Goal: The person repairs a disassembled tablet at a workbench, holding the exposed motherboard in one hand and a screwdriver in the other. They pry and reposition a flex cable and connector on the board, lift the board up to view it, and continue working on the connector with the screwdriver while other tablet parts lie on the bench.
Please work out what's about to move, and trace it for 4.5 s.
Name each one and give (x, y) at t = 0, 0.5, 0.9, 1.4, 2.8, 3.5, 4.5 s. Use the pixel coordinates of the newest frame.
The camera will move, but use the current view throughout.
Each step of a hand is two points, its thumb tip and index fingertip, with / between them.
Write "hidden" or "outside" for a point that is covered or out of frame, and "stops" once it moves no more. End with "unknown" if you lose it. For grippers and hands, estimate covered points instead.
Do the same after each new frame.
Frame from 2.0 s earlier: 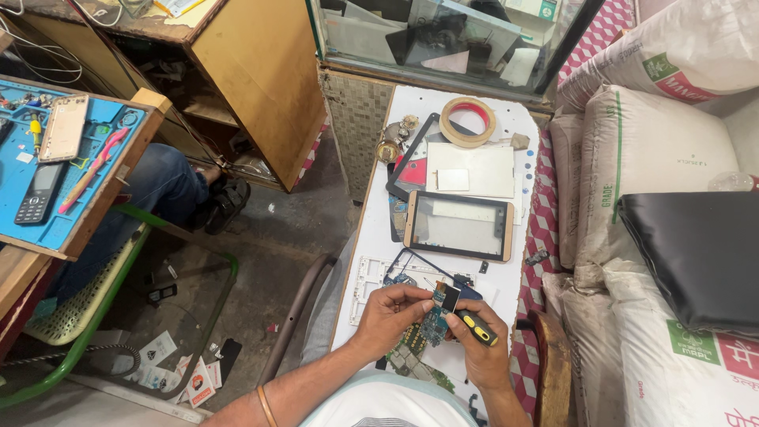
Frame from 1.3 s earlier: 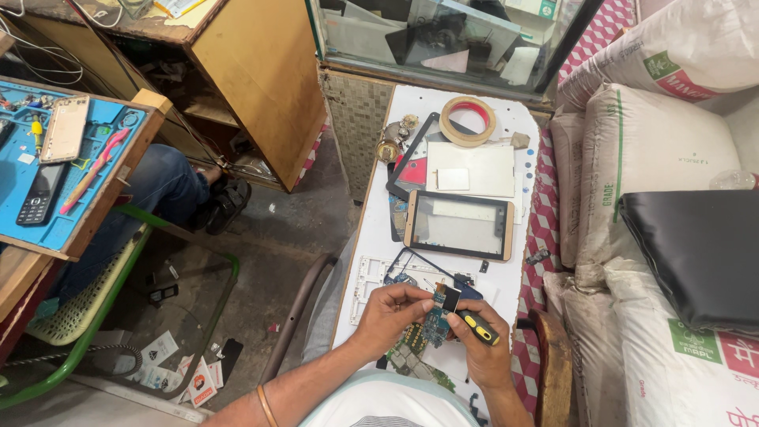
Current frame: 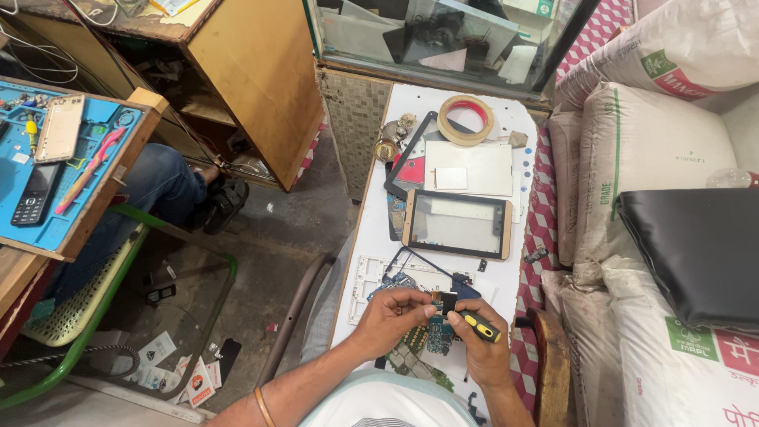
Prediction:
teal motherboard with black end: (440, 323) (441, 323) (442, 323) (442, 321) (436, 318) (424, 298) (423, 285)
black and yellow screwdriver: (476, 323) (476, 324) (476, 323) (477, 321) (472, 325) (463, 331) (463, 335)
left hand: (430, 311)/(434, 307) (430, 312)/(434, 312) (432, 312)/(437, 304) (432, 312)/(437, 309) (425, 306)/(426, 303) (409, 285)/(409, 284) (410, 277)/(410, 278)
right hand: (453, 317)/(453, 310) (453, 317)/(453, 310) (454, 316)/(455, 308) (454, 315)/(455, 308) (450, 317)/(452, 307) (441, 326)/(443, 312) (446, 331)/(453, 311)

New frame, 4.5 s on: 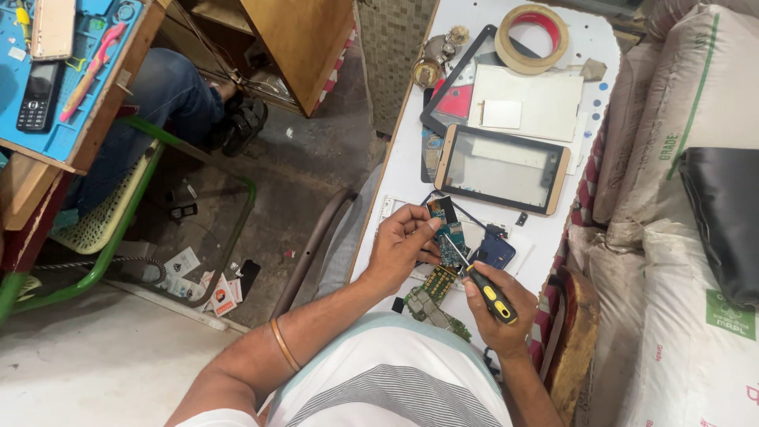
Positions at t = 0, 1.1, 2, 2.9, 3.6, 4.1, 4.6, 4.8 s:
teal motherboard with black end: (448, 232) (472, 243) (549, 21) (582, 33) (602, 48) (613, 59) (560, 103) (468, 181)
black and yellow screwdriver: (486, 288) (523, 266) (471, 286) (468, 286) (469, 283) (467, 282) (508, 276) (527, 263)
left hand: (435, 223)/(435, 223) (448, 240)/(446, 241) (494, 50)/(505, 51) (531, 49)/(538, 55) (548, 64)/(552, 72) (556, 73)/(561, 79) (517, 110)/(517, 111) (445, 177)/(444, 179)
right hand: (469, 283)/(479, 263) (508, 259)/(518, 245) (480, 298)/(455, 268) (470, 290)/(446, 271) (469, 286)/(446, 271) (467, 284)/(445, 271) (526, 281)/(502, 264) (532, 270)/(525, 249)

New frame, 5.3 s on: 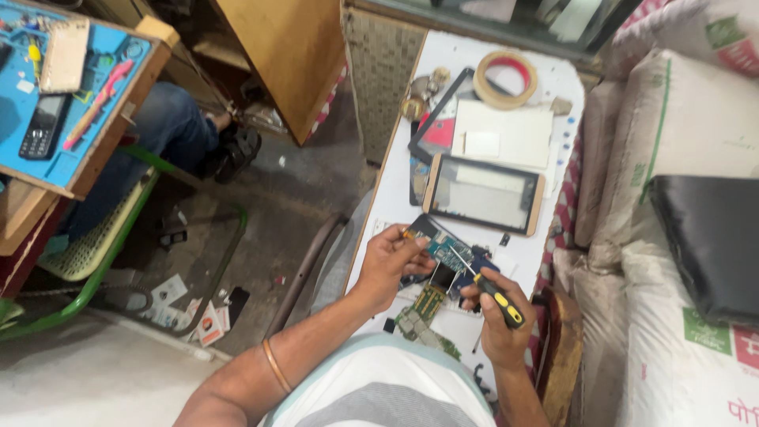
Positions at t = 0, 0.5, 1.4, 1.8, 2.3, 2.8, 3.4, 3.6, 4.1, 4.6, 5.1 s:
teal motherboard with black end: (441, 244) (440, 244) (450, 265) (453, 269) (461, 270) stops
left hand: (422, 242)/(421, 241) (421, 241)/(420, 239) (434, 256)/(437, 249) (436, 258)/(440, 249) (433, 256)/(448, 249) (437, 265)/(448, 253) (440, 267)/(449, 256) (440, 265)/(446, 259) (438, 263)/(443, 262) (443, 268)/(444, 264) (443, 267)/(445, 261)
right hand: (486, 297)/(486, 272) (475, 301)/(480, 279) (457, 296)/(486, 267) (447, 297)/(478, 265) (457, 296)/(488, 267) stops

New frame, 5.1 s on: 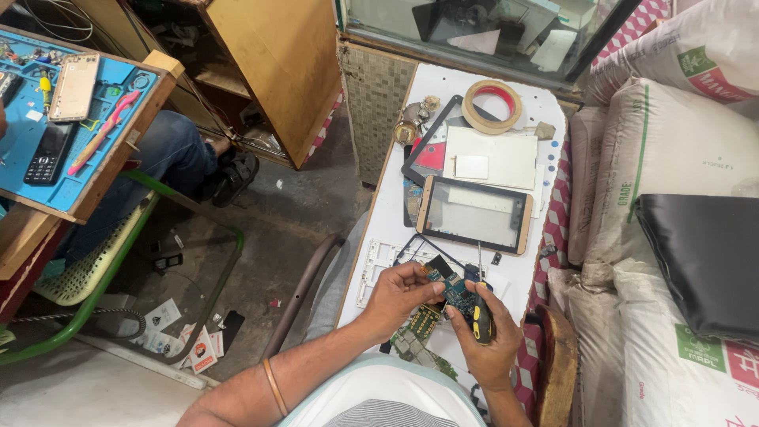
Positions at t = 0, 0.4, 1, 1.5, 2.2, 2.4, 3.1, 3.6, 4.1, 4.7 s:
teal motherboard with black end: (454, 289) (445, 276) (440, 273) (440, 272) (443, 279) (443, 276) (437, 270) (439, 273) (430, 266) (431, 268)
black and yellow screwdriver: (482, 310) (490, 313) (486, 324) (482, 324) (478, 327) (472, 332) (485, 328) (487, 329) (484, 329) (482, 325)
left hand: (438, 286)/(440, 281) (429, 275)/(427, 275) (425, 272)/(423, 272) (423, 272)/(422, 272) (429, 280)/(426, 282) (428, 278)/(424, 278) (421, 272)/(419, 273) (423, 273)/(421, 272) (416, 268)/(413, 269) (416, 269)/(412, 269)
right hand: (450, 312)/(477, 284) (464, 311)/(488, 289) (472, 318)/(479, 297) (468, 319)/(473, 299) (462, 320)/(469, 300) (458, 326)/(463, 307) (472, 323)/(472, 306) stops

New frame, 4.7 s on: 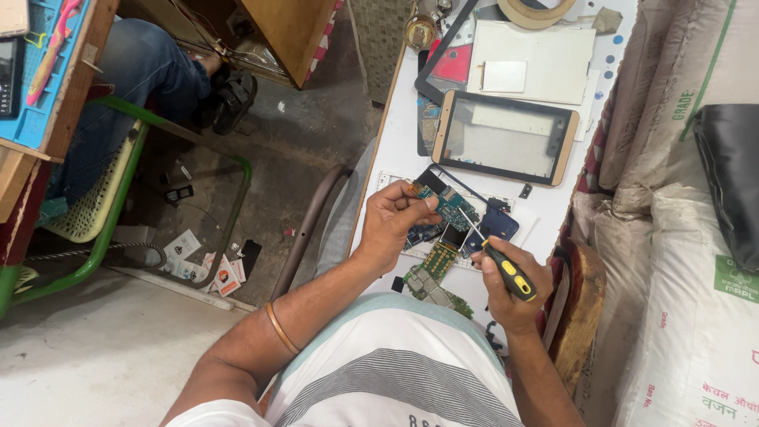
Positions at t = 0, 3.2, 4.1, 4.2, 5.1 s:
teal motherboard with black end: (448, 202) (480, 249) stops
black and yellow screwdriver: (503, 263) (512, 243) stops
right hand: (488, 258)/(492, 240) (486, 244)/(502, 228) stops

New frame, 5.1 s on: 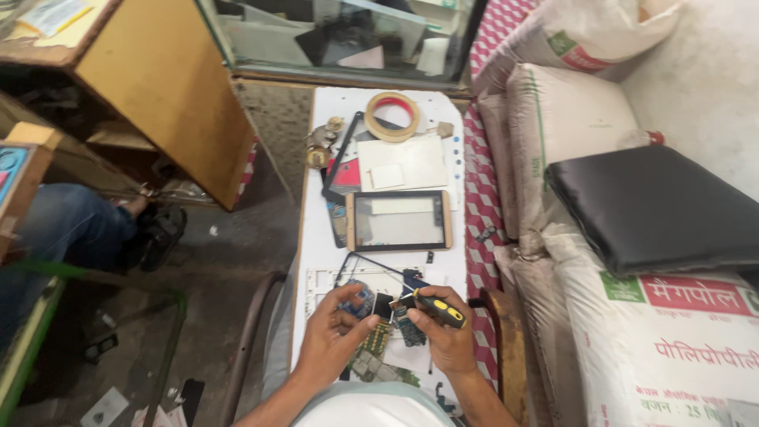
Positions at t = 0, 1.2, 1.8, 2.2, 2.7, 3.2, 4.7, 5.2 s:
left hand: (373, 322)/(366, 294) (398, 319)/(395, 323) stops

